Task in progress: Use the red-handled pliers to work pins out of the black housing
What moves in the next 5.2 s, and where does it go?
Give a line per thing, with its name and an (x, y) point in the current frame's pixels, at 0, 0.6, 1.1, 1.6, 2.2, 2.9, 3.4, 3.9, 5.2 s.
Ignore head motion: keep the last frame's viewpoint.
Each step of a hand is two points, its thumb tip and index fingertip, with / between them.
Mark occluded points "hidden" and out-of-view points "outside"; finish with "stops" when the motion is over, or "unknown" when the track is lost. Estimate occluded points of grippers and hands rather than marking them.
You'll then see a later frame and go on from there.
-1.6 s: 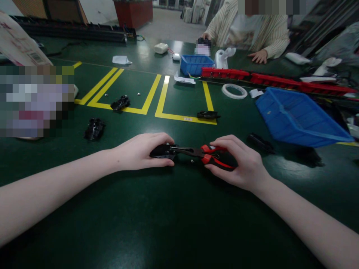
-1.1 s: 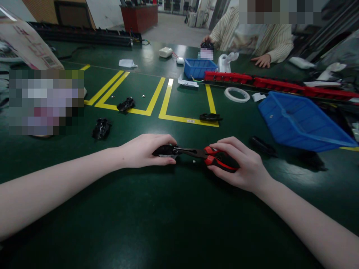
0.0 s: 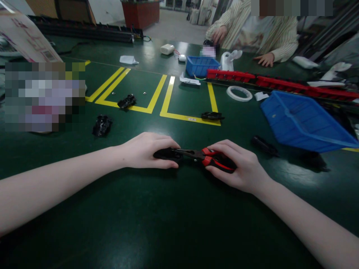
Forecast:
red-handled needle-nose pliers: (206, 157) (215, 161) (214, 156) (205, 155) (204, 155) (204, 155) (204, 155) (204, 155) (228, 155)
black plastic housing: (168, 155) (168, 165) (169, 184) (173, 184) (180, 196) (180, 187) (177, 193) (181, 175) (176, 159)
left hand: (176, 164)/(179, 151) (177, 185)/(185, 160) (158, 206)/(188, 172) (179, 200)/(192, 184) (188, 200)/(194, 184) (192, 198)/(195, 179) (187, 200)/(176, 195) (188, 188)/(199, 143) (170, 145)/(183, 144)
right hand: (209, 166)/(207, 151) (216, 170)/(213, 151) (215, 166)/(213, 147) (211, 167)/(206, 147) (202, 187)/(196, 190) (211, 174)/(204, 187) (208, 185)/(203, 195) (203, 174)/(198, 167) (226, 167)/(224, 141)

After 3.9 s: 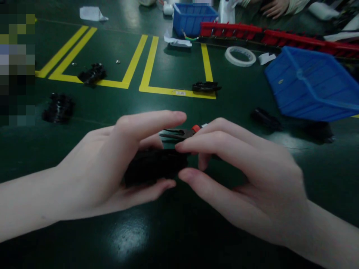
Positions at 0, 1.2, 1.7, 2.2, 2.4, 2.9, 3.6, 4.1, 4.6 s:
red-handled needle-nose pliers: (192, 134) (224, 134) (214, 133) (206, 132) (204, 132) (221, 134) stops
black plastic housing: (156, 166) (146, 143) (146, 144) (138, 124) (140, 128) (153, 152) (156, 179) (149, 172) (148, 164)
left hand: (169, 180)/(180, 118) (139, 126)/(157, 122) (140, 128)/(161, 118) (131, 113)/(153, 116) (128, 118)/(157, 122) (136, 130)/(179, 135) (135, 149)/(166, 149) (135, 142)/(178, 140) (136, 138)/(177, 142)
right hand: (186, 163)/(178, 153) (220, 147)/(219, 113) unknown

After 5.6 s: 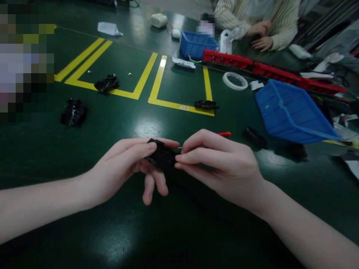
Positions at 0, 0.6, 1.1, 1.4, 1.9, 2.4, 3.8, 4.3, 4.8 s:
red-handled needle-nose pliers: (222, 136) (222, 136) (222, 136) (222, 136) (222, 136) (222, 136) (222, 136) (208, 144) (209, 148)
black plastic housing: (163, 155) (162, 135) (168, 79) (188, 76) (216, 77) stops
black plastic housing: (255, 137) (255, 137) (247, 131) (252, 129) (254, 129) (163, 158) (134, 195) (154, 147) (154, 135)
left hand: (160, 143)/(181, 143) (160, 126)/(173, 124) (172, 79)/(175, 73) (195, 66)/(193, 70) (222, 61)/(220, 59) (174, 177)/(191, 126) (136, 227)/(141, 137) (149, 159)/(162, 113) (154, 141)/(168, 122)
right hand: (183, 162)/(179, 167) (211, 140)/(203, 139) (251, 129)/(244, 135) (256, 128)/(247, 134) (260, 133)/(252, 136) (177, 162)/(174, 167) (172, 201)/(160, 206) (211, 151)/(211, 119) (212, 156)/(216, 137)

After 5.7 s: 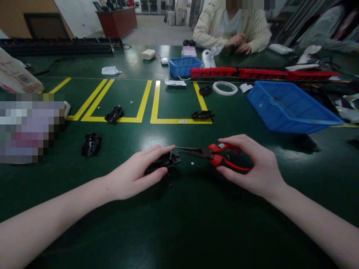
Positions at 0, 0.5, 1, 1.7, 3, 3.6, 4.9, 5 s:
red-handled needle-nose pliers: (214, 155) (211, 160) (215, 157) (216, 159) (203, 159) stops
black plastic housing: (164, 162) (165, 165) (164, 166) (165, 166) (148, 135) (146, 142) (156, 173) (157, 174)
left hand: (166, 167)/(178, 148) (165, 172)/(177, 146) (164, 172)/(179, 149) (162, 172)/(178, 156) (143, 137)/(153, 128) (152, 144)/(159, 131) (164, 183)/(173, 152) (164, 183)/(174, 154)
right hand: (218, 164)/(218, 142) (215, 170)/(214, 150) (219, 166)/(218, 148) (220, 168)/(219, 147) (207, 164)/(202, 144) (163, 156)/(157, 153) (177, 165)/(169, 168) (177, 166)/(169, 170)

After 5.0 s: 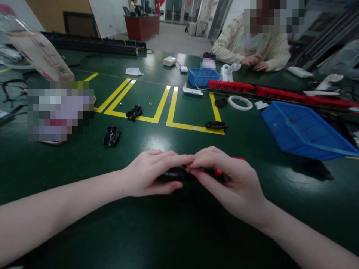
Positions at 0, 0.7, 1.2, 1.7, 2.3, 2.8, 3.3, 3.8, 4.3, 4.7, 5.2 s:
black plastic housing: (174, 173) (176, 176) (181, 171) (178, 164) (175, 170) (180, 187) (186, 197) (184, 195) (183, 191) (178, 181) (176, 185)
left hand: (179, 183)/(193, 158) (178, 181)/(197, 162) (177, 177)/(196, 160) (172, 148)/(188, 165) (173, 150)/(180, 172) (175, 157)/(189, 192) (177, 193)/(195, 193) (178, 207)/(194, 186) (188, 206)/(196, 176) (189, 191)/(192, 172) (190, 204)/(194, 164)

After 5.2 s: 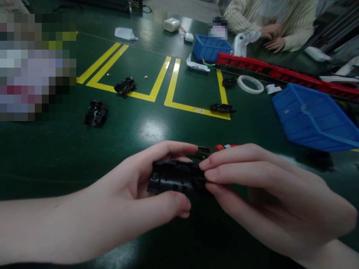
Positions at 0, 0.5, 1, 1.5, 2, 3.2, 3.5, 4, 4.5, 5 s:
red-handled needle-nose pliers: (218, 151) (218, 151) (218, 151) (218, 151) (218, 151) (250, 173) (237, 178) (231, 181) (228, 180) (235, 177)
black plastic housing: (177, 178) (183, 188) (180, 185) (171, 166) (176, 150) (181, 152) (176, 152) (176, 159) (172, 161) (171, 169)
left hand: (195, 204)/(201, 152) (183, 210)/(205, 154) (186, 200)/(207, 152) (181, 181)/(196, 143) (186, 167)/(194, 135) (176, 157)/(190, 144) (177, 165)/(190, 144) (177, 164)/(197, 151) (177, 167)/(198, 137) (173, 187)/(194, 152)
right hand: (211, 180)/(203, 187) (212, 187)/(210, 196) (209, 182)/(203, 189) (191, 174)/(188, 173) (206, 166)/(210, 138) (237, 181)/(246, 159) (227, 188)/(233, 165) (220, 192)/(227, 169) (221, 188)/(226, 168) (223, 188)/(226, 169)

